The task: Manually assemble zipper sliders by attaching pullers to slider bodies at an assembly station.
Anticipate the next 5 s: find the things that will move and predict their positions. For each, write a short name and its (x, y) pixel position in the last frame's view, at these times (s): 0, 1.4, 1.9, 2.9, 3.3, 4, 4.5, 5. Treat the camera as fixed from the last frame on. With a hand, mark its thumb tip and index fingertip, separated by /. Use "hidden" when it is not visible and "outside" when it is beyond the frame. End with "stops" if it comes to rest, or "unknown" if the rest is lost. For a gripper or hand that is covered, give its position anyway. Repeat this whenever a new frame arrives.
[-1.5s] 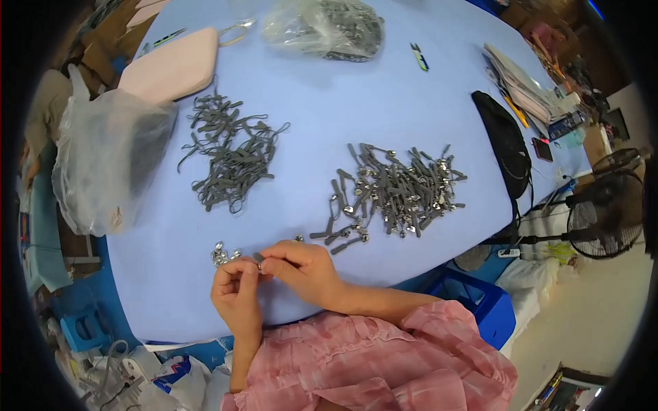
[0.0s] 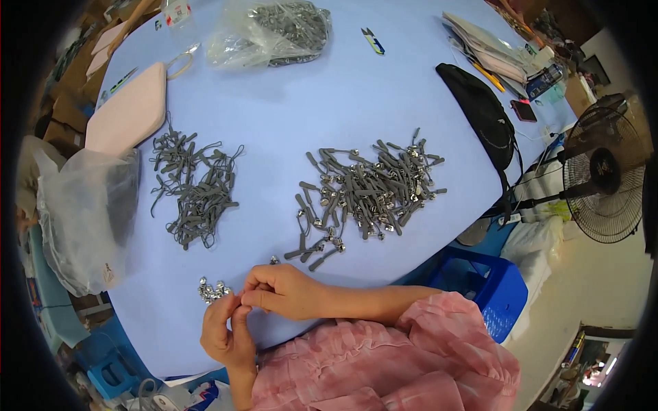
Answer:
gray corded zipper puller: hidden (222, 229) (234, 282) (241, 287) (247, 289) (251, 292) (254, 302) (255, 309)
silver slider body: hidden (186, 276) (228, 286) (236, 289) (243, 291) (246, 295) (256, 307) (256, 315)
left hand: (243, 302)/(234, 295) (193, 278)/(184, 273) (229, 293)/(222, 281) (241, 294)/(229, 287) (245, 297)/(237, 286) (245, 296)/(244, 288) (249, 298)/(250, 296) (248, 307)/(249, 304)
right hand: (249, 302)/(252, 296) (228, 232)/(227, 232) (240, 279)/(233, 273) (244, 284)/(246, 283) (248, 286)/(249, 281) (258, 294)/(251, 289) (264, 302)/(266, 299) (264, 309)/(268, 307)

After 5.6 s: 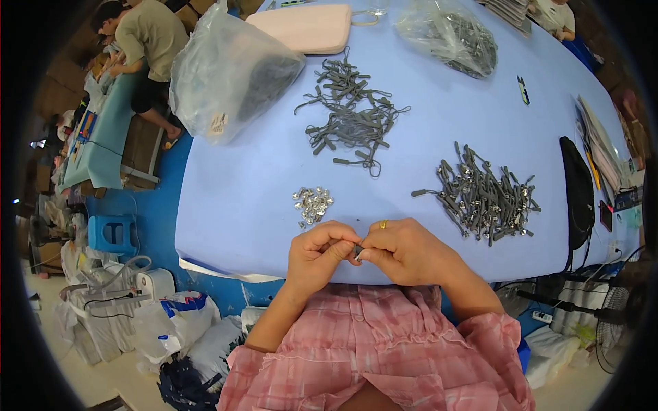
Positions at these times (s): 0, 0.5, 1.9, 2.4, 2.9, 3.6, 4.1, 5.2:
silver slider body: (358, 258) hidden hidden hidden (421, 219) stops
gray corded zipper puller: (343, 161) (343, 161) (357, 179) (354, 201) (351, 224) (357, 236) (356, 236) (357, 220)
silver slider body: hidden hidden (332, 199) hidden hidden (351, 235) hidden (354, 221)
left hand: (352, 243)/(358, 238) (366, 243)/(366, 236) (339, 203)/(343, 189) (359, 219)/(361, 213) (351, 226)/(351, 207) (358, 244)/(353, 229) (358, 239)/(360, 222) (350, 223)/(343, 214)
right hand: (367, 258)/(372, 259) (368, 237)/(359, 238) (358, 178)/(360, 163) (367, 228)/(366, 204) (361, 227)/(360, 222) (365, 237)/(365, 232) (364, 234)/(363, 229) (367, 230)/(362, 217)

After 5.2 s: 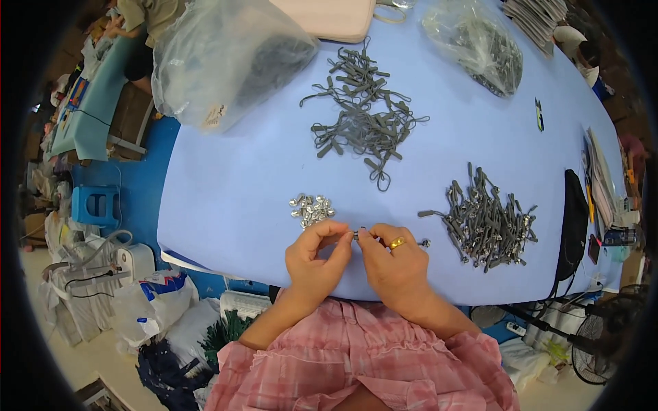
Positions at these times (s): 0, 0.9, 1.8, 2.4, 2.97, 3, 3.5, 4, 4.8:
gray corded zipper puller: (359, 234) (369, 256) (405, 236) stops
silver slider body: (355, 235) (352, 250) (425, 239) stops
gray corded zipper puller: hidden hidden (393, 140) (371, 194) (360, 220) (360, 219) (364, 226) (358, 224) (356, 222)
silver slider body: hidden hidden hidden (332, 198) (354, 218) (354, 218) (361, 226) (355, 225) hidden
left hand: (350, 237)/(344, 226) (350, 249)/(346, 238) (338, 182)/(333, 177) (330, 203)/(335, 190) (351, 225)/(351, 210) (352, 225)/(351, 211) (357, 230)/(358, 222) (350, 227)/(351, 222) (348, 222)/(350, 203)
right hand: (368, 247)/(365, 234) (370, 270)/(378, 261) (398, 140)/(397, 141) (378, 200)/(379, 194) (369, 221)/(371, 218) (369, 221)/(371, 218) (370, 221)/(369, 224) (360, 229)/(360, 222) (363, 229)/(367, 218)

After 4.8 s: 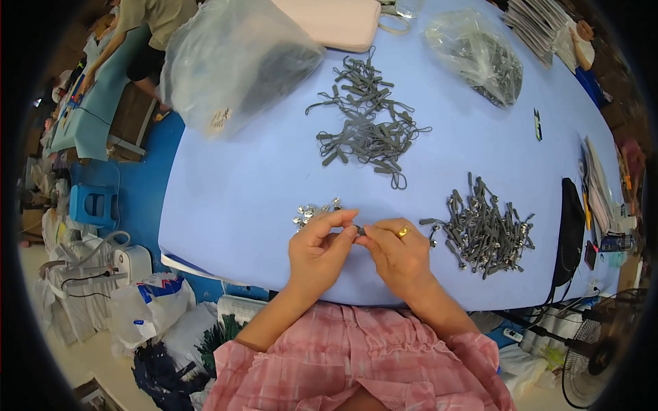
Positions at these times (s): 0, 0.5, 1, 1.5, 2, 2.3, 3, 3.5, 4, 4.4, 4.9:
gray corded zipper puller: (360, 230) (363, 244) (366, 257) hidden hidden hidden hidden hidden hidden hidden hidden
gray corded zipper puller: hidden hidden hidden hidden (387, 169) (401, 159) (398, 184) (399, 176) (370, 216) (364, 225) (365, 231)
silver slider body: hidden hidden hidden hidden hidden hidden (341, 203) (348, 211) (346, 217) (354, 223) (361, 231)
left hand: (352, 230)/(354, 212) (357, 244)/(364, 236) (356, 253)/(359, 252) (339, 212)/(343, 199) (334, 214)/(336, 208) (333, 195)/(332, 190) (336, 201)/(346, 194) (352, 212)/(351, 206) (342, 220)/(348, 205) (348, 227)/(354, 213) (355, 232)/(362, 223)
right hand: (367, 237)/(371, 227) (364, 252)/(376, 242) (370, 267)/(366, 260) (431, 202)/(428, 192) (400, 187)/(396, 182) (407, 158)/(407, 157) (398, 169)/(396, 166) (412, 166)/(411, 167) (378, 224)/(372, 217) (371, 228)/(372, 223) (375, 232)/(376, 231)

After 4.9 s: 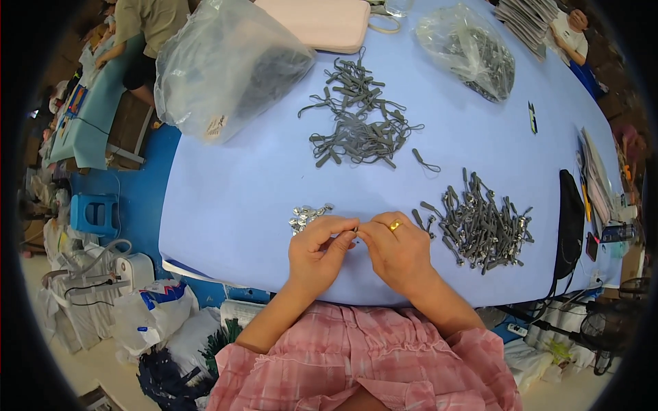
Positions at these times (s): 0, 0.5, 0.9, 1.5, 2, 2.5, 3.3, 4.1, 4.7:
gray corded zipper puller: (359, 230) (375, 221) (360, 229) (364, 245) (375, 252) (403, 256) (403, 256) hidden hidden
silver slider body: (356, 230) (357, 230) (357, 231) (367, 253) (361, 243) (416, 272) (416, 272) hidden hidden
gray corded zipper puller: (423, 160) (423, 160) (423, 160) (423, 160) (423, 160) (418, 161) (382, 239) (386, 246) (371, 232)
left hand: (349, 231)/(356, 223) (350, 228)/(352, 218) (352, 230)/(352, 220) (355, 246)/(355, 236) (355, 238)/(351, 236) (330, 204)/(330, 192) (384, 252)/(393, 249) (390, 258)/(396, 264) (346, 227)/(351, 214)
right hand: (370, 231)/(370, 230) (367, 228)/(370, 218) (366, 237)/(372, 231) (366, 248)/(360, 241) (379, 263)/(379, 256) (432, 171)/(432, 165) (392, 229)/(387, 223) (390, 229)/(380, 236) (372, 232)/(368, 223)

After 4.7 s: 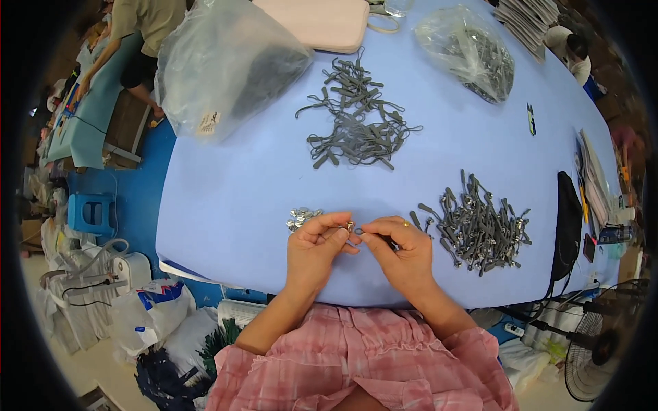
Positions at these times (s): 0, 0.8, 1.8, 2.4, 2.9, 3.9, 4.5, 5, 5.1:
gray corded zipper puller: (370, 234) (380, 239) (364, 242) (387, 230) (356, 231) hidden hidden hidden hidden
silver slider body: (350, 226) (357, 231) (357, 243) (359, 237) (357, 237) hidden hidden hidden hidden
gray corded zipper puller: hidden hidden hidden hidden hidden hidden (337, 155) (349, 177) (353, 211)
left hand: (345, 229)/(350, 215) (352, 233)/(357, 220) (358, 246)/(360, 235) (353, 238)/(351, 233) (349, 229)/(350, 219) (368, 270)/(369, 261) (330, 223)/(328, 210) (321, 209)/(317, 202) (319, 208)/(317, 198)
right hand: (370, 234)/(367, 225) (373, 235)/(375, 234) (368, 241)/(369, 235) (376, 236)/(378, 227) (369, 237)/(372, 231) (376, 267)/(369, 269) (341, 164)/(349, 160) (362, 179)/(363, 169) (363, 207)/(361, 198)

